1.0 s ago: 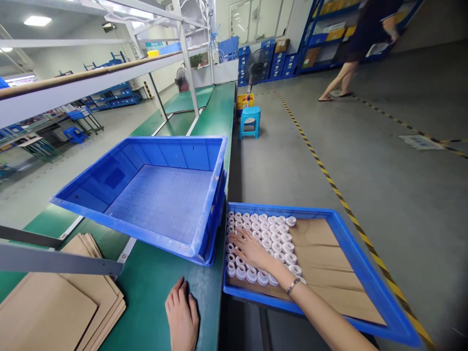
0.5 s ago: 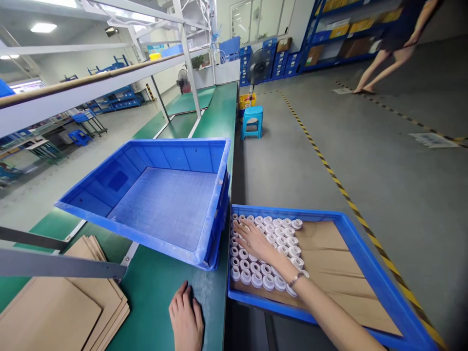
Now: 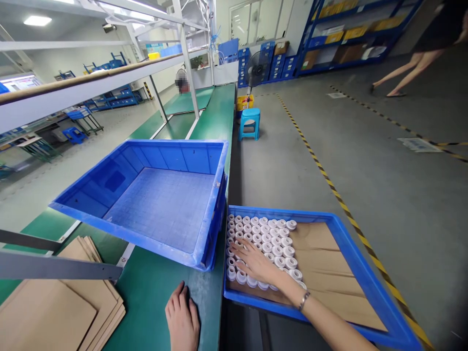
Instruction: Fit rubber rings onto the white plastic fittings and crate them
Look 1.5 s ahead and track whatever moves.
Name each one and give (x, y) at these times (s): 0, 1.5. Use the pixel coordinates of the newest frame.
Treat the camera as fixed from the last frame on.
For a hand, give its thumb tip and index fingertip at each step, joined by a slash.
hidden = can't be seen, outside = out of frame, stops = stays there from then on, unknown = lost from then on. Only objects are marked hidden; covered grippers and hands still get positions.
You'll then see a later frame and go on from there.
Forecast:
right hand: (238, 266)/(230, 253) (239, 229)/(240, 218)

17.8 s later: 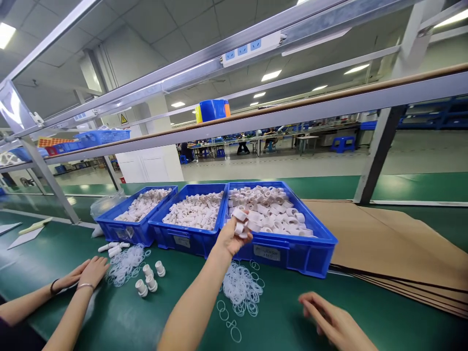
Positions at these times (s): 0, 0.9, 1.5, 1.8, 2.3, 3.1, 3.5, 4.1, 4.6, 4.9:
bunch of white plastic collars: hidden (150, 350) outside outside outside outside outside outside outside outside
white plastic fitting: (160, 268) (160, 268) (164, 268) (176, 288) (188, 315) stops
white plastic fitting: (151, 284) (151, 284) (151, 284) (151, 284) (151, 284) (151, 284) (151, 284) (156, 286) (158, 309) (158, 309)
white plastic collar: hidden (170, 284) (165, 272) (178, 292) (182, 302) (189, 321) stops
white plastic collar: hidden (162, 340) (162, 346) (168, 343) (178, 341) (187, 312) (175, 285) (154, 289) (160, 302) (164, 311)
white plastic collar: hidden (150, 339) (145, 350) (148, 350) (165, 344) outside outside outside outside outside
right hand: (299, 300)/(297, 304) (163, 290)/(162, 281) (159, 278)/(163, 272) (178, 300)/(175, 291) outside/(167, 342) (186, 317)/(188, 315) (176, 288)/(179, 291) (153, 291)/(158, 294) (142, 326)/(143, 324) outside

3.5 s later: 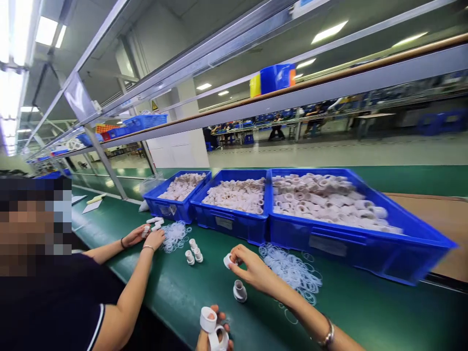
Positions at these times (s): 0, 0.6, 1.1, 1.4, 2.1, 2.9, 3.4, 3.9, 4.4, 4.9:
bunch of white plastic collars: (214, 329) (190, 341) (203, 324) (201, 336) (197, 332) (193, 328) (203, 331) (190, 337) (191, 280) (191, 246)
white plastic fitting: (198, 254) (206, 259) (228, 278) stops
white plastic fitting: (189, 257) (189, 257) (189, 257) (189, 257) (196, 264) (223, 295) stops
white plastic fitting: hidden hidden hidden hidden hidden hidden (184, 262) (198, 271) (208, 287) (208, 287)
white plastic collar: (229, 261) (205, 261) (220, 274) (228, 281) stops
white plastic collar: (208, 319) (190, 331) (206, 314) (202, 319) (199, 265) (225, 297) stops
white plastic collar: hidden hidden hidden hidden hidden (192, 328) (200, 272) (200, 272) (204, 282) (209, 293)
left hand: (186, 281)/(192, 278) (181, 311)/(188, 305) (199, 307)/(204, 306) (191, 312)/(206, 317) unknown
right hand: (230, 264)/(233, 267) (203, 263)/(206, 267) (204, 290)/(203, 288) (181, 324)/(170, 316) (190, 269)/(195, 271) (207, 303)/(206, 300) (194, 279)/(197, 273) (200, 274)/(194, 269) (190, 329)/(186, 312) (190, 243)/(193, 243)

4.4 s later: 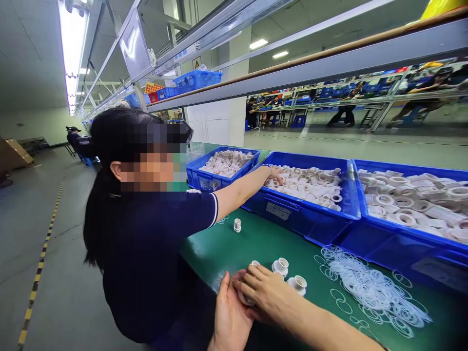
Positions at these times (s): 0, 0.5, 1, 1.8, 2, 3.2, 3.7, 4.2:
bunch of white plastic collars: (239, 258) (239, 224) (256, 251) (267, 262) (272, 266) hidden hidden hidden
white plastic fitting: (237, 225) (238, 224) (256, 248) (267, 258) (273, 263) hidden hidden hidden
white plastic fitting: (254, 265) (254, 265) (254, 265) (254, 265) (263, 275) hidden hidden hidden
white plastic collar: (249, 262) (254, 274) (254, 274) (254, 274) (261, 279) hidden hidden hidden
left hand: (229, 273)/(244, 270) (219, 274)/(235, 275) (225, 250)/(237, 248) (257, 240)/(271, 249) (264, 244)/(279, 255) (311, 154)/(312, 162) (317, 191)/(311, 190) (307, 183)/(303, 181)
right hand: (242, 303)/(237, 286) (238, 221)/(241, 222) (253, 244)/(257, 249) (335, 304)/(322, 291) (327, 285)/(319, 275) outside/(390, 346) unknown

